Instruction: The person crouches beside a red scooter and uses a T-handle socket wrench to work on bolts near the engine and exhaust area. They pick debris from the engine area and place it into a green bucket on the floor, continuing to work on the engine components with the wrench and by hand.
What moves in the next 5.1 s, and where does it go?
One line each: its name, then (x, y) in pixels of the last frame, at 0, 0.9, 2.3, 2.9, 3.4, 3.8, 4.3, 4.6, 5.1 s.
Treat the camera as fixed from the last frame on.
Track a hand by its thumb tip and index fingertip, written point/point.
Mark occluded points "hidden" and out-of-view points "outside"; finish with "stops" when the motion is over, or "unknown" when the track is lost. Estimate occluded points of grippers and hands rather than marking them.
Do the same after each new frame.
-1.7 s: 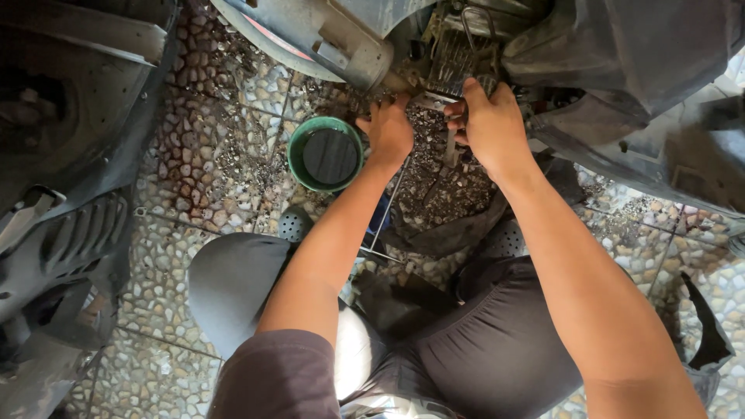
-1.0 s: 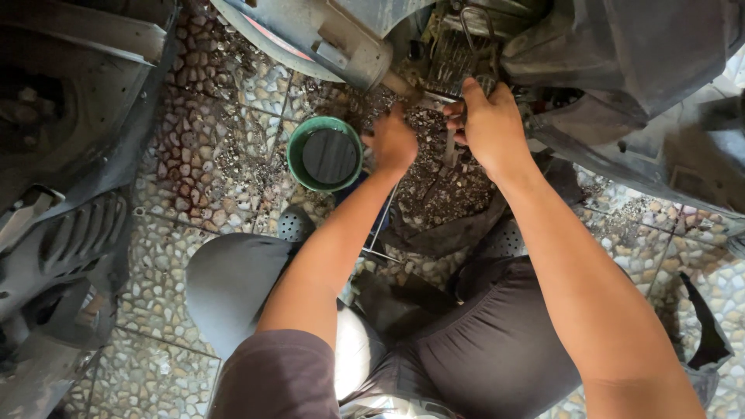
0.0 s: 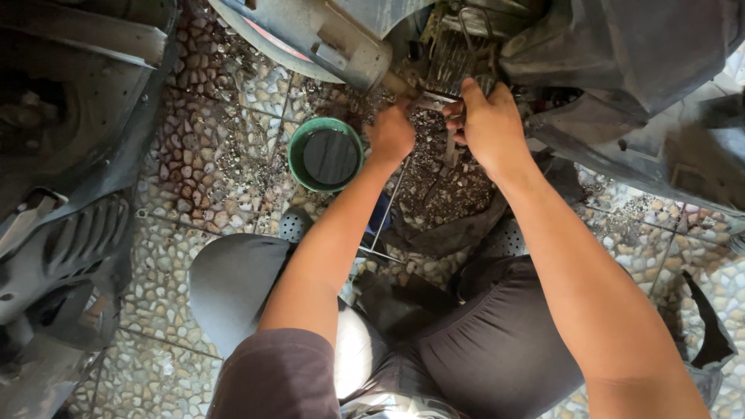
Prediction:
left hand: (398, 121)/(404, 96) (399, 119)/(407, 94) (403, 122)/(411, 105) (405, 118)/(411, 94) (405, 121)/(413, 102) (423, 124)/(427, 121) (406, 125)/(411, 98) (449, 137)/(457, 138) (405, 126)/(409, 98)

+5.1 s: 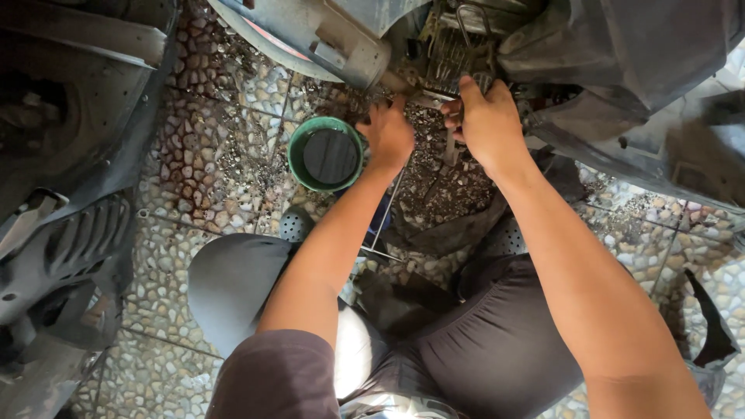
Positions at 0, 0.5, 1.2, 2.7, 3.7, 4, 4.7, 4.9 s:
left hand: (398, 123)/(402, 95) (428, 125)/(429, 120) (401, 119)/(407, 99) (423, 120)/(427, 114) (422, 123)/(427, 118) (402, 127)/(406, 101) (427, 128)/(432, 123) (400, 127)/(401, 109)

